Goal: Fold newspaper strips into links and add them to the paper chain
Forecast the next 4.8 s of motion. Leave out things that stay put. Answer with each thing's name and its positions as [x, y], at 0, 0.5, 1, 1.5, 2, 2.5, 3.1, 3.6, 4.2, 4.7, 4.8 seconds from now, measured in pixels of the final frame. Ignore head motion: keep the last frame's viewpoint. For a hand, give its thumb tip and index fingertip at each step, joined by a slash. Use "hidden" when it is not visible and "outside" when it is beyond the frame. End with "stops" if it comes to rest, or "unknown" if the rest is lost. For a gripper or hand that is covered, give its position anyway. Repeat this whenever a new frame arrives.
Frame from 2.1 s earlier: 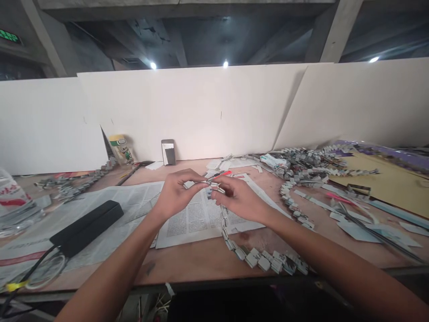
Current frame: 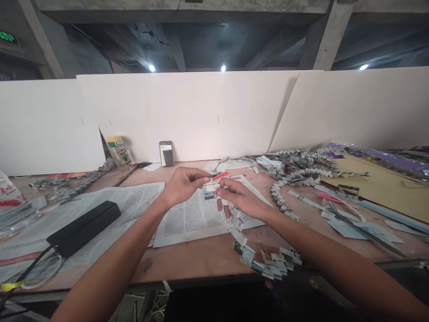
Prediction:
folded newspaper link chain: [249, 257] [251, 265] [255, 269] [254, 271] [247, 272] [247, 271] [251, 224] [228, 232] [235, 228] stops
piece of newspaper: hidden hidden hidden hidden hidden hidden hidden hidden [225, 158] [212, 178] [215, 179]
left hand: [210, 179]/[214, 178] [215, 190]/[223, 183] [214, 190]/[222, 183] [215, 193]/[221, 188] [220, 192]/[223, 188] [222, 191]/[224, 190] [196, 148]/[198, 153] [191, 168]/[193, 174] [209, 167]/[210, 162] [210, 174]/[213, 172] [211, 175]/[215, 174]
right hand: [216, 189]/[221, 196] [221, 184]/[216, 197] [223, 181]/[221, 206] [221, 185]/[222, 206] [222, 187]/[226, 214] [223, 186]/[228, 215] [223, 157]/[214, 171] [219, 174]/[224, 175] [232, 152]/[231, 156] [222, 178]/[227, 168] [223, 178]/[228, 178]

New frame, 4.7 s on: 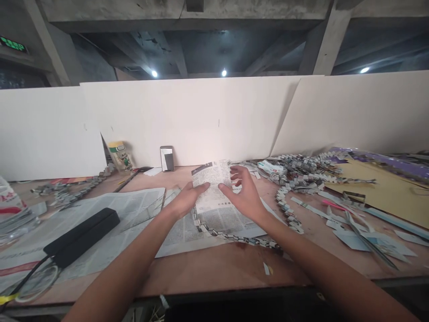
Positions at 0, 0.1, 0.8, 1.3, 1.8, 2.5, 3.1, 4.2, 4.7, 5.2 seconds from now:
piece of newspaper: [212, 185] [215, 186] [216, 197] [221, 204] [223, 205] [225, 206] [224, 206] [221, 210] [202, 197] [225, 193]
left hand: [211, 182]/[214, 179] [212, 183]/[216, 181] [217, 185]/[222, 192] [219, 185]/[210, 196] [219, 186]/[219, 194] [219, 188]/[219, 197] [219, 187]/[218, 198] [220, 183]/[220, 186] [197, 170]/[197, 173] [216, 184]/[218, 188]
right hand: [223, 186]/[228, 176] [223, 186]/[230, 185] [224, 186]/[229, 185] [225, 186]/[228, 191] [224, 186]/[224, 187] [225, 186]/[233, 193] [225, 187]/[233, 193] [221, 193]/[221, 200] [217, 195]/[215, 190] [220, 190]/[217, 204]

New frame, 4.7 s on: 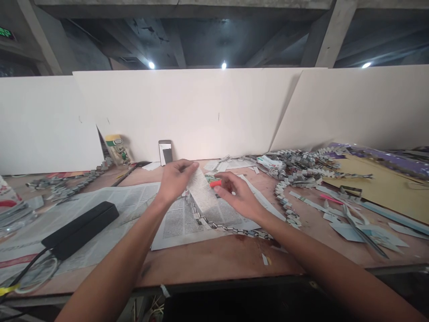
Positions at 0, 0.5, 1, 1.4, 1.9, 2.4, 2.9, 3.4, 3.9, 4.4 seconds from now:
piece of newspaper: [201, 191] [225, 186] [209, 169] [214, 173] [216, 175] [204, 177] [218, 183] [220, 187] [222, 184] [222, 183]
left hand: [196, 163]/[196, 167] [216, 177]/[218, 182] [203, 167]/[200, 175] [204, 171]/[206, 171] [202, 174]/[204, 178] [203, 166]/[209, 162] [224, 193]/[227, 195] [231, 201]/[226, 204] [229, 191]/[223, 204] [228, 188]/[230, 201]
right hand: [216, 188]/[215, 184] [220, 184]/[217, 197] [225, 176]/[224, 186] [225, 178]/[229, 190] [232, 174]/[236, 182] [224, 193]/[211, 188] [229, 178]/[225, 171] [230, 178]/[229, 180] [229, 179]/[227, 177] [230, 181]/[230, 184]

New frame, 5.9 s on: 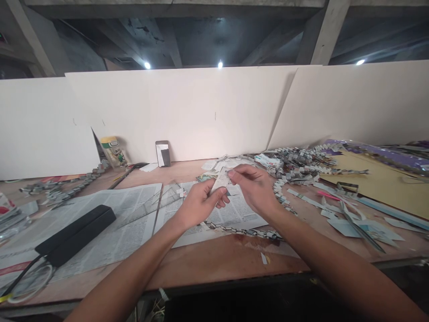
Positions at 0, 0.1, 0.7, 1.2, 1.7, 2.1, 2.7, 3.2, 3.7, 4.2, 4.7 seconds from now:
piece of newspaper: [222, 180] [225, 176] [226, 168] [226, 168] [219, 184] [216, 187] [219, 181] [221, 181] [222, 181] [222, 181] [225, 178]
left hand: [227, 188]/[226, 198] [227, 190]/[226, 200] [223, 190]/[222, 198] [218, 188]/[217, 196] [208, 192]/[211, 195] [203, 193]/[212, 195] [212, 186]/[208, 189] [220, 188]/[214, 198] [223, 186]/[222, 198] [223, 185]/[223, 197] [220, 187]/[220, 202]
right hand: [231, 173]/[233, 178] [237, 167]/[239, 171] [227, 173]/[231, 179] [262, 144]/[264, 149] [231, 174]/[229, 175] [225, 185]/[220, 184] [230, 179]/[225, 178] [227, 176]/[224, 177] [227, 178]/[223, 177] [227, 178]/[227, 184] [232, 170]/[233, 176]

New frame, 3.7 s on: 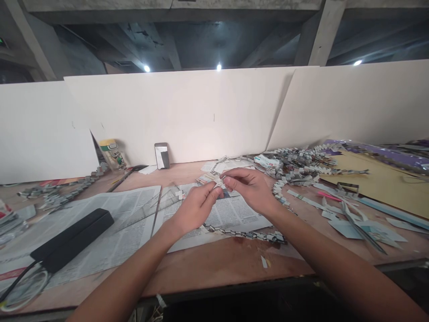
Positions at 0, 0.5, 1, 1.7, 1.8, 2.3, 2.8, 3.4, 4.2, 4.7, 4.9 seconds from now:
piece of newspaper: [220, 183] [220, 183] [223, 181] [219, 183] [221, 180] [217, 187] [216, 188] [215, 178] [213, 177] [217, 180] [217, 180]
left hand: [221, 189]/[221, 200] [221, 188]/[221, 200] [218, 190]/[218, 204] [217, 190]/[216, 204] [217, 190]/[216, 204] [206, 179]/[209, 182] [219, 185]/[220, 190] [217, 183]/[216, 187] [218, 183]/[217, 186] [219, 186]/[221, 188] [219, 186]/[220, 190]
right hand: [225, 180]/[221, 179] [225, 180]/[225, 186] [230, 172]/[231, 178] [220, 180]/[229, 190] [224, 174]/[232, 185] [227, 174]/[236, 182] [219, 183]/[221, 188] [219, 182]/[218, 183] [215, 190]/[216, 189] [221, 182]/[222, 185] [221, 181]/[222, 188]

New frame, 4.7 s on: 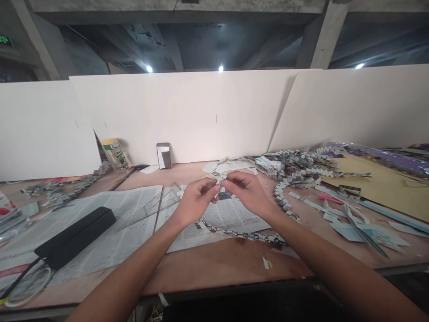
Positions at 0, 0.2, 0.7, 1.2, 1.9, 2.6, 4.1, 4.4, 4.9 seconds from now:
left hand: [222, 186]/[224, 188] [222, 186]/[223, 190] [222, 187]/[223, 190] [219, 185]/[218, 186] [213, 180]/[216, 182] [216, 185]/[216, 191] [208, 177]/[206, 188] [207, 174]/[207, 183] [210, 184]/[211, 176]
right hand: [224, 182]/[225, 185] [224, 182]/[225, 188] [227, 179]/[229, 184] [227, 181]/[226, 184] [231, 179]/[228, 181] [225, 188]/[222, 192] [225, 183]/[229, 196] [224, 174]/[225, 182] [243, 161]/[251, 180]

